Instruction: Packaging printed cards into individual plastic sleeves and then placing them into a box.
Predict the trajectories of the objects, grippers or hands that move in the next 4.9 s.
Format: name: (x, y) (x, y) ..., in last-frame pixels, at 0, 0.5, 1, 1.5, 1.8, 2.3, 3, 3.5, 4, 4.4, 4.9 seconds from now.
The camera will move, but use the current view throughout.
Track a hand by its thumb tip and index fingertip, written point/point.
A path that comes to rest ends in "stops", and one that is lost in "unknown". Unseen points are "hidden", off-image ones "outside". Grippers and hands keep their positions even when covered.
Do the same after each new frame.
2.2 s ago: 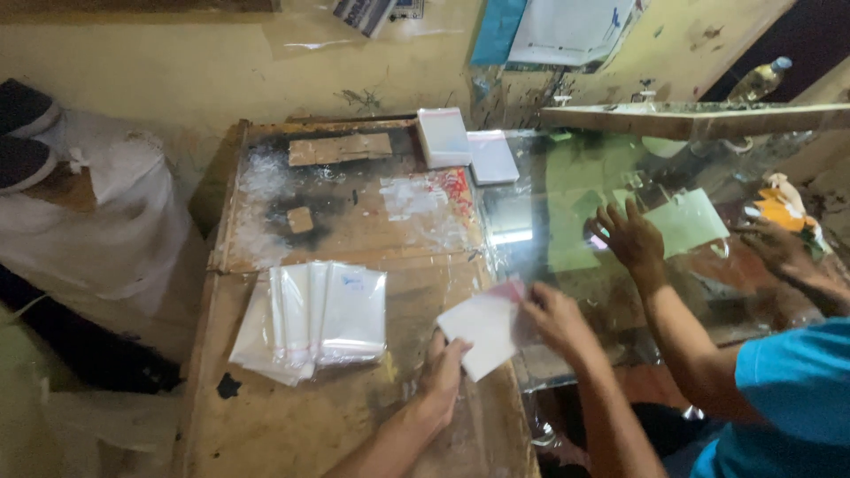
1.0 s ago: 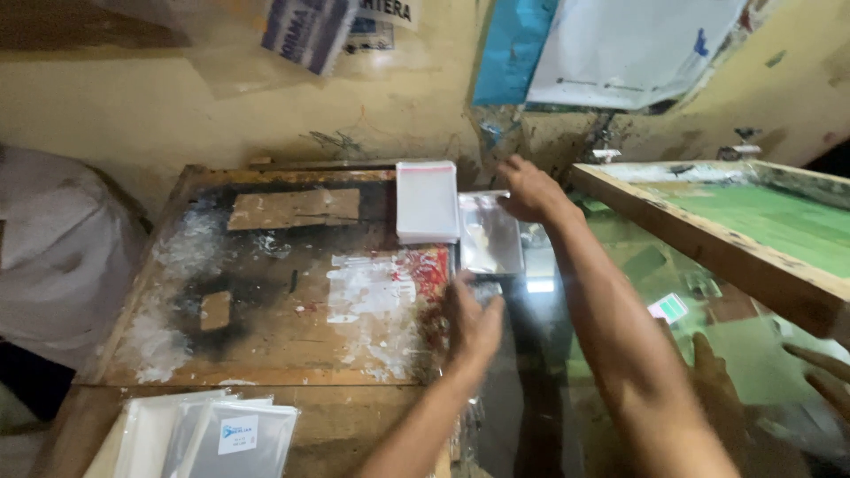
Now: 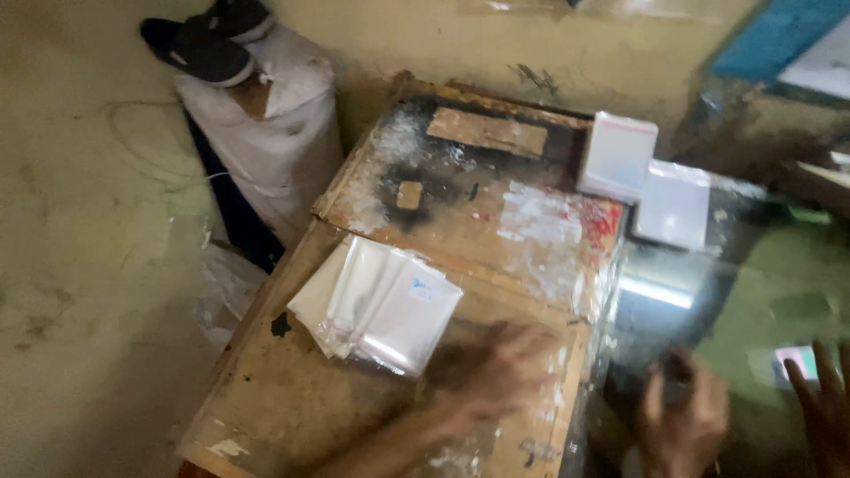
pack of clear plastic sleeves: (409, 319) (411, 313) (433, 456) (443, 445) (441, 446) (440, 447) (425, 454) (412, 452) (415, 453) (417, 453) (422, 451)
small white paper label: (424, 288) (418, 288) (428, 428) (442, 422) (438, 421) (440, 421) (416, 429) (388, 434) stops
left hand: (553, 370)/(562, 337) (375, 365)/(400, 358) outside (389, 464)/(417, 441) (389, 465)/(418, 442) (392, 463)/(420, 441) outside outside outside outside outside
right hand: (658, 365)/(672, 348) (535, 464)/(543, 451) (525, 460)/(532, 454) outside outside outside (515, 467)/(512, 451) outside outside outside outside

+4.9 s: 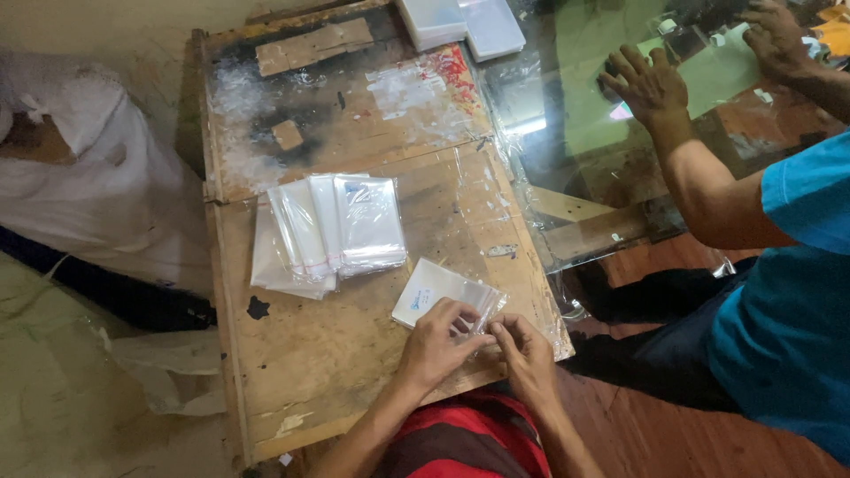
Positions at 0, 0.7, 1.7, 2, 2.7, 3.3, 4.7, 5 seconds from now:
small white paper label: (421, 301) (432, 278) (426, 278) (428, 278) (415, 290) (413, 298) (418, 304) (423, 303)
left hand: (490, 338)/(474, 320) (439, 335)/(445, 313) (437, 346)/(438, 326) (435, 346)/(439, 326) (461, 316)/(458, 317) (478, 325)/(459, 313) (457, 321)/(463, 313) (463, 323)/(466, 317)
right hand: (495, 327)/(490, 331) (514, 261)/(511, 248) (458, 348)/(466, 353) (521, 317)/(521, 326) (496, 308)/(496, 311) (475, 325)/(468, 318) (478, 328)/(476, 324) (489, 321)/(479, 314)

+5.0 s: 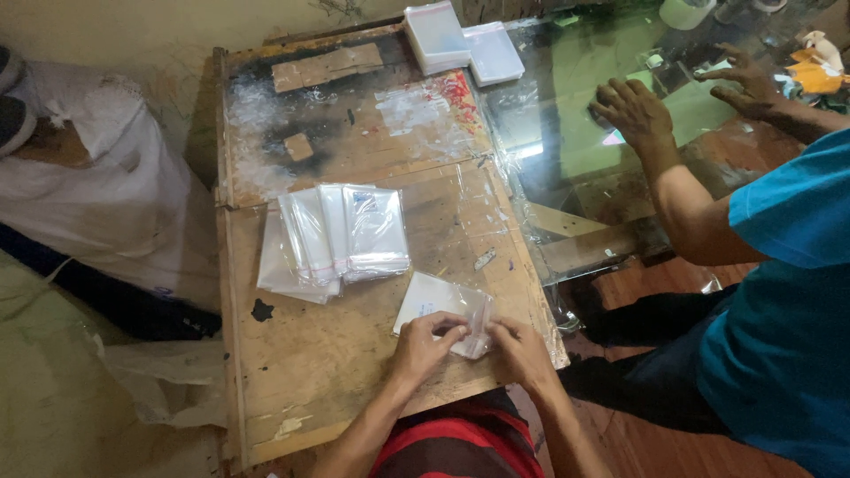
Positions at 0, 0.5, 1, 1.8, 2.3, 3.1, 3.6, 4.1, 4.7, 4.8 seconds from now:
pack of clear plastic sleeves: (444, 312) (460, 326) (478, 323) (495, 328) (472, 322) (440, 331) (445, 330) (440, 329) (435, 333) (434, 334)
small white paper label: (425, 309) (427, 320) (428, 301) (392, 356) hidden hidden hidden hidden hidden hidden
left hand: (464, 328)/(467, 323) (410, 318)/(398, 299) (261, 367)/(262, 338) (373, 388)/(379, 356) (370, 445)/(377, 427) (442, 329)/(451, 299) (456, 333)/(427, 298) (465, 324)/(447, 322) (448, 326)/(436, 329) (448, 326)/(437, 327)
right hand: (490, 326)/(479, 321) (489, 332)/(483, 334) (508, 328)/(501, 318) (529, 331)/(530, 324) (498, 324)/(490, 316) (473, 338)/(464, 315) (467, 338)/(461, 317) (480, 341)/(458, 328) (477, 333)/(467, 327) (469, 343)/(468, 329)

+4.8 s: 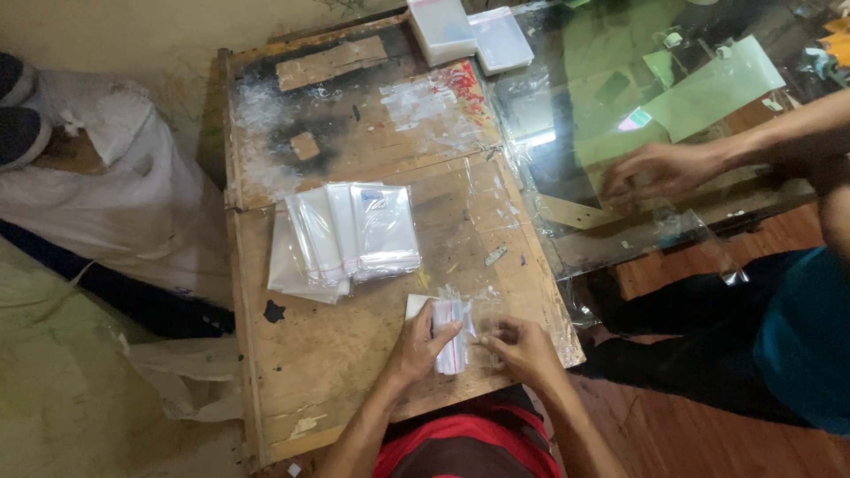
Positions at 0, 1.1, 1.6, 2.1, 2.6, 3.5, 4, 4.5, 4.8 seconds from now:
pack of clear plastic sleeves: (444, 332) (437, 333) (439, 332) (438, 332) (441, 331) (484, 320) (493, 329) (483, 324) (489, 311)
left hand: (458, 324)/(447, 324) (450, 324)/(442, 315) (449, 324)/(443, 315) (448, 325)/(442, 318) (458, 330)/(444, 321) (394, 318)/(401, 301) (455, 311)/(469, 313) (454, 323)/(453, 295) (454, 316)/(457, 296)
right hand: (479, 340)/(478, 326) (474, 351)/(481, 325) (469, 345)/(474, 325) (469, 342)/(483, 334) (488, 322)/(488, 310) (505, 324)/(505, 313) (524, 333)/(524, 317) (518, 322)/(511, 304) (512, 322)/(517, 302)

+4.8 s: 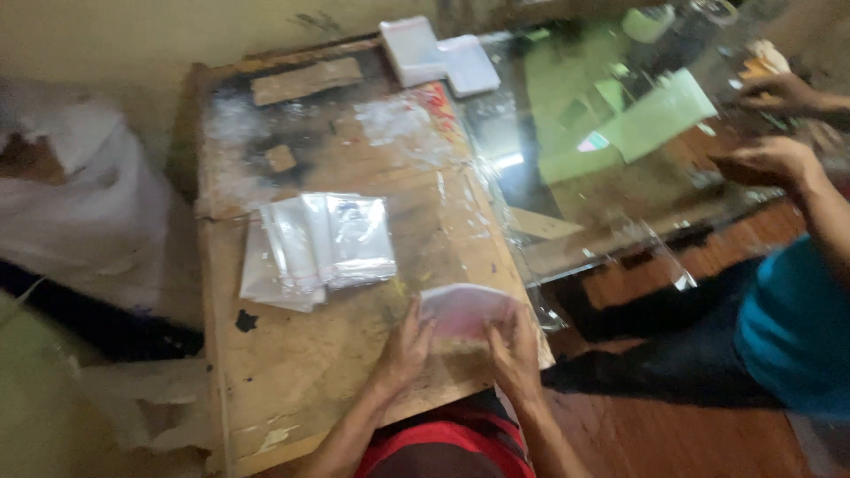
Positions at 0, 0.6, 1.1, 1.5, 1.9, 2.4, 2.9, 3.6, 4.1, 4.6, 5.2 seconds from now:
pack of clear plastic sleeves: (465, 313) (461, 324) (462, 313) (461, 305) (477, 249) (513, 83) (468, 43) (466, 49) (465, 61) stops
pack of clear plastic sleeves: (360, 239) (360, 239) (360, 239) (360, 239) (360, 239) (360, 239) (360, 239) (360, 239) (360, 239) (417, 267) (443, 333)
left hand: (431, 319)/(433, 301) (430, 333)/(431, 313) (435, 322)/(434, 306) (424, 316)/(429, 301) (445, 264)/(448, 252) (519, 108)/(501, 111) (494, 73)/(465, 83) (466, 83)/(450, 63) (448, 236)/(454, 229) (380, 307)/(361, 288) (448, 314)/(446, 309)
right hand: (486, 322)/(491, 304) (485, 323)/(488, 314) (484, 319)/(489, 307) (491, 311)/(492, 298) (510, 228)/(505, 214) (522, 62)/(512, 57) (461, 24)/(454, 24) (496, 80)/(498, 58) (377, 237)/(374, 181) (441, 248)/(446, 237) (464, 311)/(465, 306)

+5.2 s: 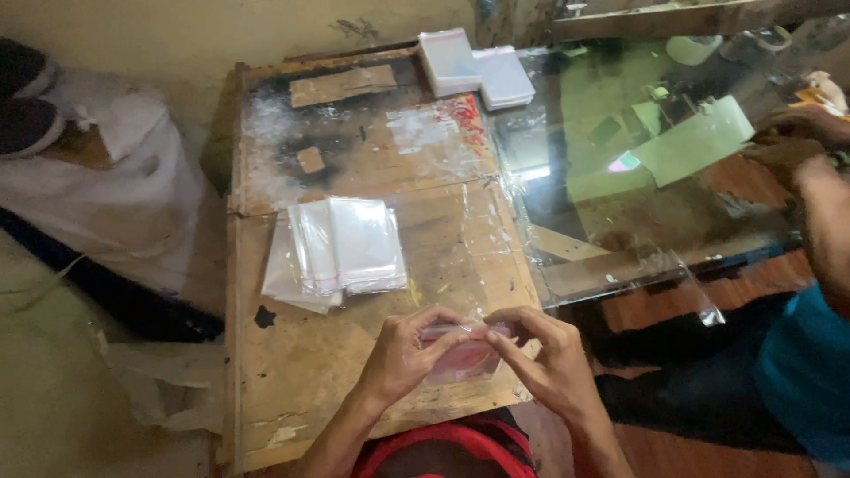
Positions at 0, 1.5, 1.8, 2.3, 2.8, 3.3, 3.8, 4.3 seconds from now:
pack of clear plastic sleeves: (461, 352) (468, 310) (477, 322) (457, 307) (461, 311) (469, 345) (470, 362) (477, 367)
left hand: (468, 335)/(467, 329) (412, 297)/(415, 290) (440, 349)/(440, 348) (420, 354)/(418, 343) (442, 350)/(451, 346) (474, 340)/(459, 301) (466, 336)/(461, 318) (477, 344)/(479, 347)
right hand: (486, 334)/(487, 328) (498, 317)/(506, 292) (497, 293)/(494, 264) (500, 300)/(493, 286) (492, 359)/(500, 338) (486, 341)/(480, 321) (504, 334)/(503, 338) (502, 348)/(501, 351)

